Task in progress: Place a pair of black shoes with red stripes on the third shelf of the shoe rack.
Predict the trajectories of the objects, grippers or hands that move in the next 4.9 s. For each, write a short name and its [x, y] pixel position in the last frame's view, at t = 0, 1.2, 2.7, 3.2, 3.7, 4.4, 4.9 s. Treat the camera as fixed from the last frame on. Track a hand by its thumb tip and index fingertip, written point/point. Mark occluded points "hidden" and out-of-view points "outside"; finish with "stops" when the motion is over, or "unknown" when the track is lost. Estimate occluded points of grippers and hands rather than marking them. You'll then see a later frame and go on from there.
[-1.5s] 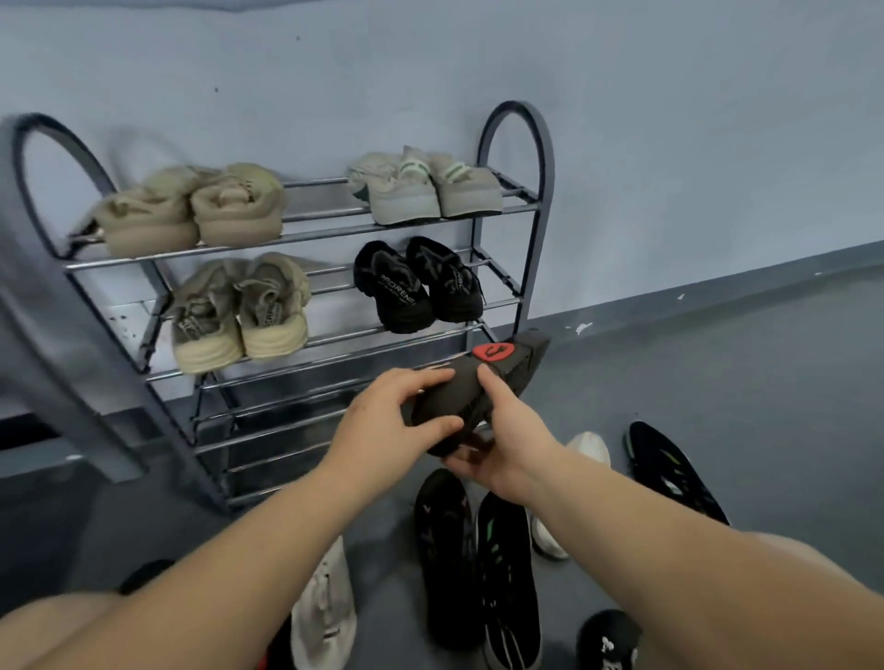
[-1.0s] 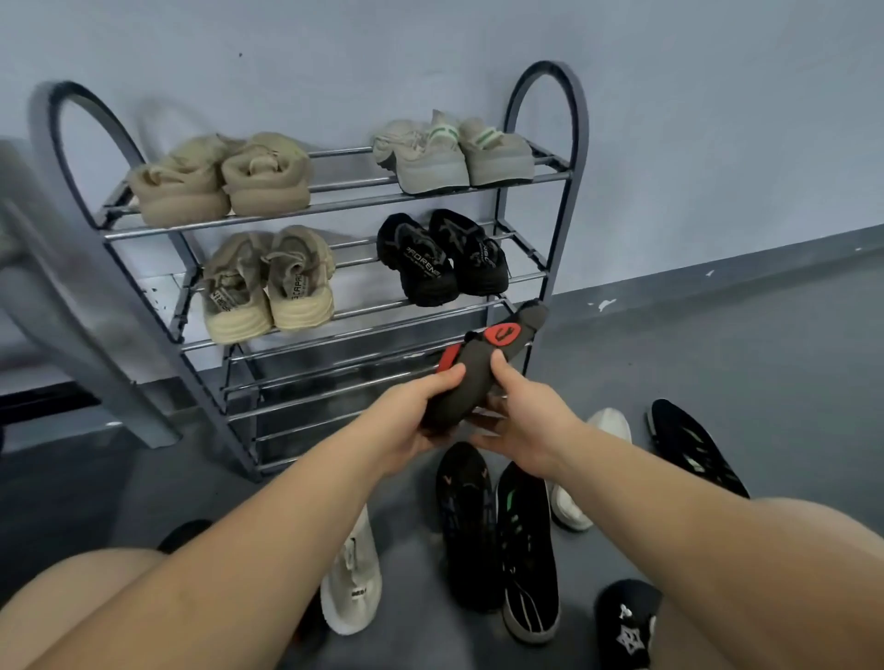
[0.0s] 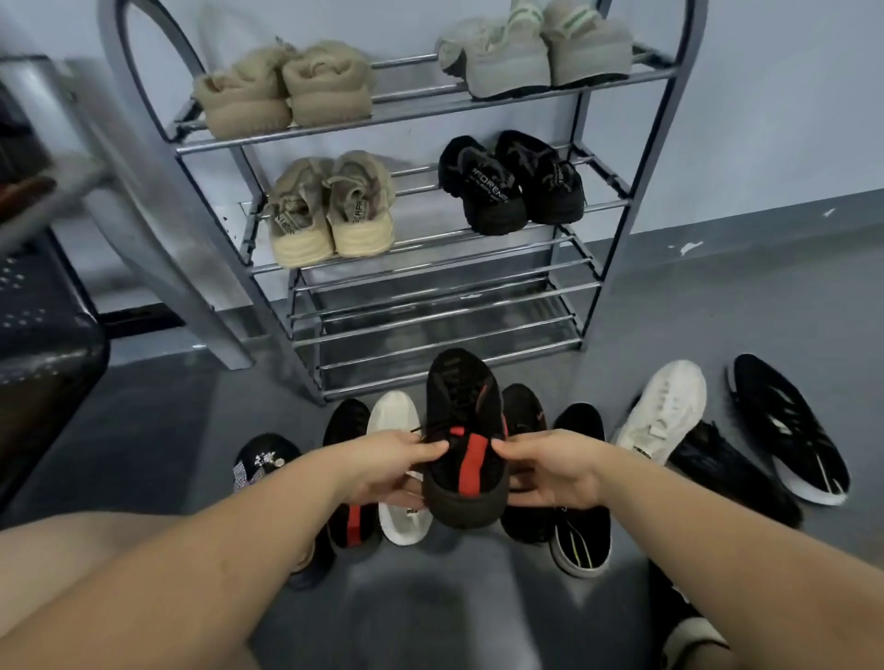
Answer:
black shoe with red stripe: [463, 435] [399, 447] [411, 437] [431, 426] [493, 411] [503, 387] [451, 324]
black shoe with red stripe: [351, 477] [326, 435] [323, 458] [342, 449] [415, 419] [425, 391] [376, 332]
left hand: [452, 443]/[459, 454] [354, 470]/[342, 470] [322, 476]/[327, 491] [338, 460]/[352, 476] [410, 440]/[420, 449] [417, 418]/[426, 426] [373, 367]/[383, 378]
right hand: [486, 447]/[483, 450] [409, 471]/[416, 469] [416, 457]/[424, 452] [434, 444]/[435, 444] [496, 431]/[493, 431] [513, 405]/[511, 406] [460, 339]/[457, 340]

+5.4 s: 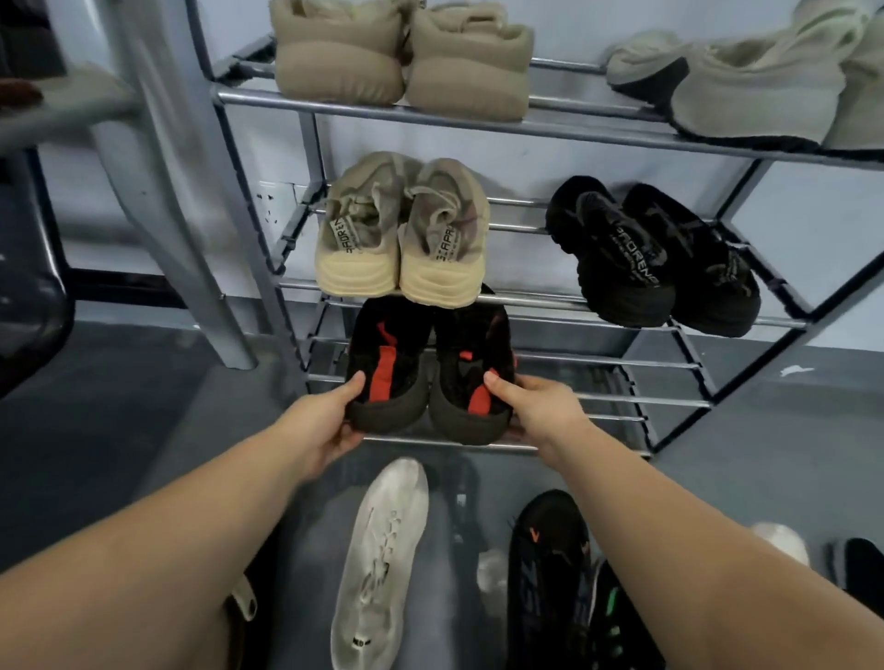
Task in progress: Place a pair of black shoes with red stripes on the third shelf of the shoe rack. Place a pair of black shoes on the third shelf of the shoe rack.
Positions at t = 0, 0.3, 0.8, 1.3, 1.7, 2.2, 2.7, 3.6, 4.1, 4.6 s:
black shoe with red stripe: [472, 366] [439, 362] [431, 357] [431, 355] [433, 352] [427, 342] stops
black shoe with red stripe: [388, 362] [366, 351] [359, 349] [361, 348] [362, 346] stops
white sneaker: [780, 546] [780, 546] [780, 546] [780, 546] [780, 546] [780, 546] [780, 546] [780, 546] [780, 546] [772, 591]
left hand: [369, 374]/[372, 393] [343, 350]/[347, 366] [369, 363]/[333, 358] [371, 382]/[320, 352] [372, 380]/[314, 350] [462, 482]/[443, 405] [671, 617]/[669, 506] outside/[859, 599] outside/[763, 612] outside/[742, 615]
right hand: [482, 377]/[482, 379] [444, 363]/[450, 363] [415, 375]/[437, 360] [408, 413]/[442, 358] [404, 408]/[449, 356] [489, 494]/[514, 408] outside/[720, 556] outside outside/[842, 662] outside/[837, 651]

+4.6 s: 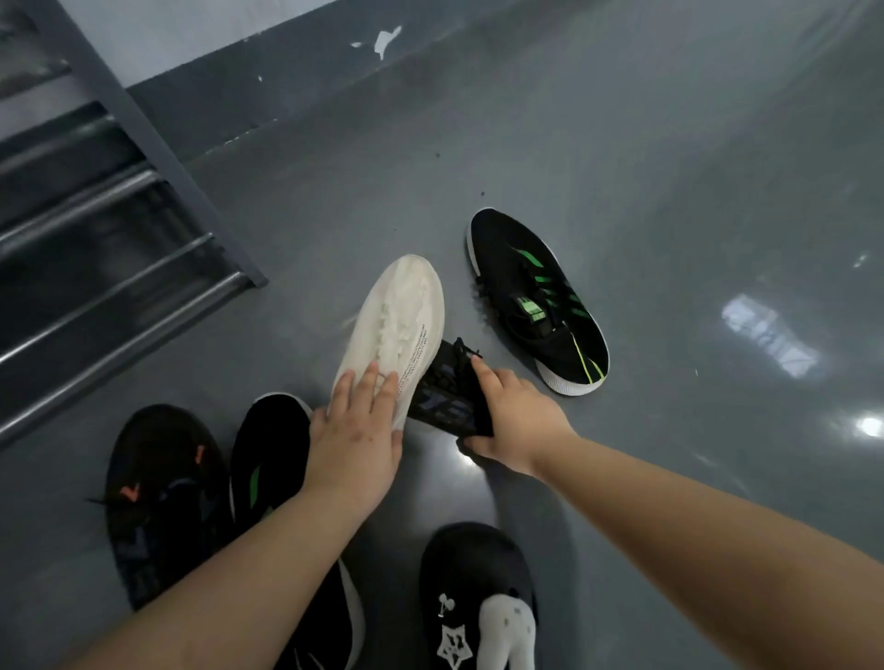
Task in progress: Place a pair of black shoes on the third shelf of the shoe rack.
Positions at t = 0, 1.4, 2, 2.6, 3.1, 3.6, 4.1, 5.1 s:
black shoe with orange marks: [453, 394] [422, 385] [268, 470] [208, 513] [202, 518] [145, 560] outside outside
black shoe with orange marks: [166, 500] [166, 500] [166, 500] [189, 531] [181, 539] [37, 584] outside outside
white sneaker: [391, 345] [305, 424] stops
left hand: [397, 442]/[388, 383] [437, 462]/[431, 417] [273, 553]/[289, 496] [189, 630]/[171, 609] [158, 634]/[181, 615] outside outside outside
right hand: [459, 441]/[471, 348] [405, 408]/[436, 378] [290, 468]/[309, 432] [231, 536]/[269, 457] [232, 612]/[265, 484] [189, 611]/[197, 510] outside outside

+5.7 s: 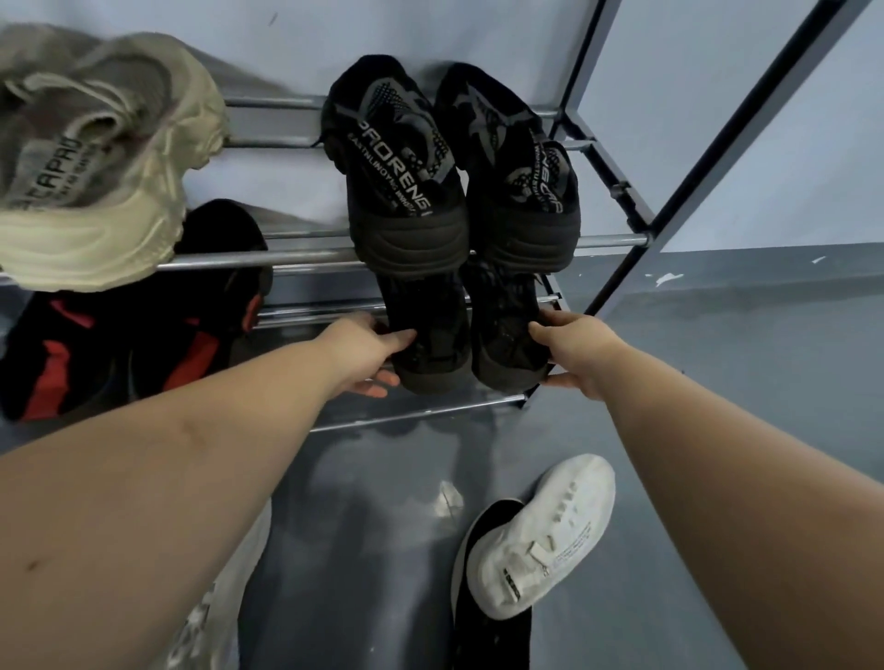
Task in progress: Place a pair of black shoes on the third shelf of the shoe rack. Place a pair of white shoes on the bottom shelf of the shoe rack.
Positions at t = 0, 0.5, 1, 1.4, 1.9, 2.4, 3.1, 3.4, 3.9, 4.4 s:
black shoe with orange marks: [427, 325] [421, 302] stops
black shoe with green stripes: [766, 556] [766, 556] [766, 556] [766, 556] [766, 556] [766, 549] [702, 553] [655, 559] [353, 631] outside
left hand: [416, 327]/[403, 332] [433, 400]/[418, 318] [542, 662]/[556, 518] [760, 597]/[751, 485] [776, 629]/[738, 560] [797, 620]/[739, 583] [680, 557]/[664, 539] [633, 586]/[621, 570] outside/[309, 661] outside
right hand: [529, 326]/[523, 313] [501, 390]/[545, 305] [645, 665]/[643, 515] outside [843, 657]/[865, 612] [801, 603]/[806, 598] [732, 600]/[715, 619] [698, 599]/[710, 627] outside outside

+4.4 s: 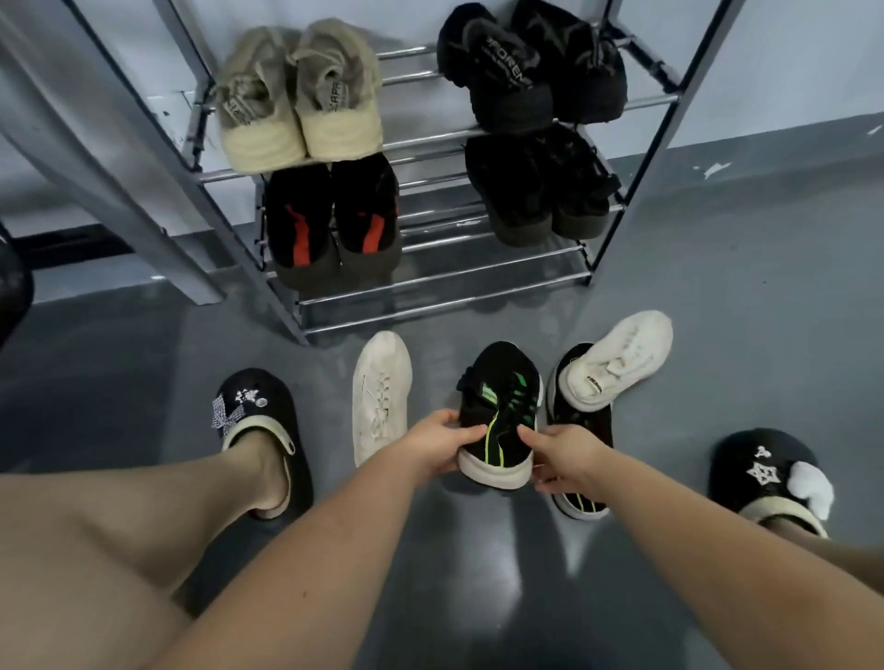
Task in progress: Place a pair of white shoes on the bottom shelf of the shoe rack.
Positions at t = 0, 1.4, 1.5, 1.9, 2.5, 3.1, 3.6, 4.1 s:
white sneaker: [616, 359] [616, 359] [616, 359] [640, 340] [567, 341] [430, 396] [439, 395] [448, 384]
left hand: [487, 429]/[477, 421] [598, 371]/[583, 335] [598, 375]/[583, 338] [602, 389]/[571, 353] [529, 380]/[526, 373] [386, 440]/[365, 434] [396, 442]/[389, 444] [392, 439]/[391, 432]
right hand: [514, 431]/[513, 447] [641, 373]/[658, 350] [639, 377]/[661, 357] [610, 382]/[629, 378] [563, 350]/[559, 361] [430, 442]/[445, 414] [449, 444]/[460, 414] [466, 426]/[470, 401]

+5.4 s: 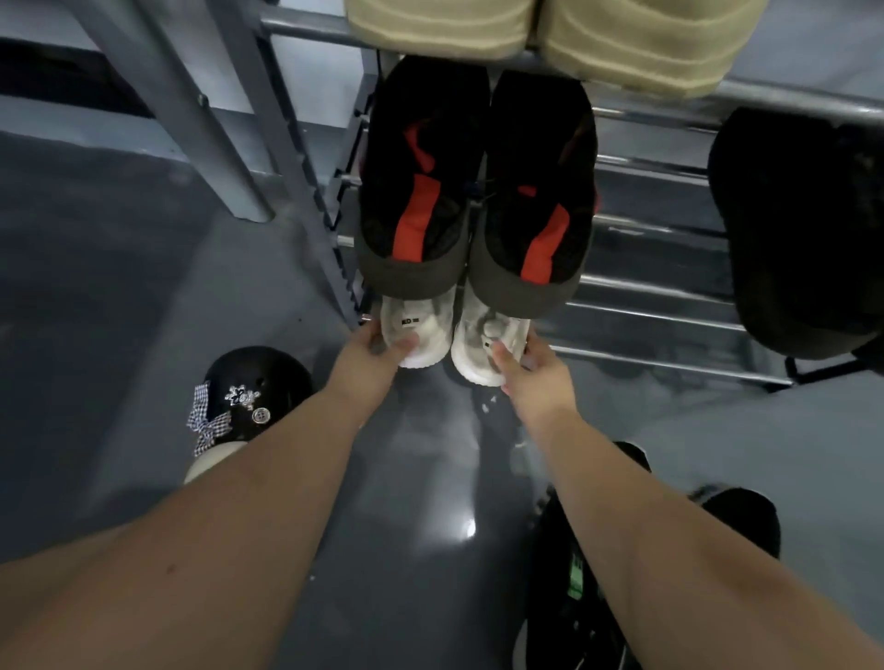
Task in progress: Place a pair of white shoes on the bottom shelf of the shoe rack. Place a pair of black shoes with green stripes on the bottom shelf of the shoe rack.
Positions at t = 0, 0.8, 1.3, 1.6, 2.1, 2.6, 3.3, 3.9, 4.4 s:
white sneaker: [490, 336] [503, 303] stops
black shoe with green stripes: [573, 573] [573, 573] [573, 573] [573, 573] [573, 573] [573, 573] [589, 576] [574, 550] [610, 554]
black shoe with green stripes: [739, 522] [739, 522] [739, 522] [739, 522] [768, 669] outside [502, 563] [503, 564] [550, 599]
left hand: [419, 330]/[400, 316] [425, 360]/[367, 308] [537, 570]/[531, 477] outside/[580, 559] outside/[675, 615] [744, 657]/[704, 586] [453, 608]/[453, 526] [471, 627]/[459, 544] [503, 633]/[508, 570]
right hand: [493, 341]/[506, 327] [483, 366]/[518, 313] [620, 608]/[647, 511] outside/[730, 601] outside/[757, 636] [768, 666]/[739, 642] [590, 583]/[605, 544] [564, 653]/[614, 609] [644, 668]/[641, 629]

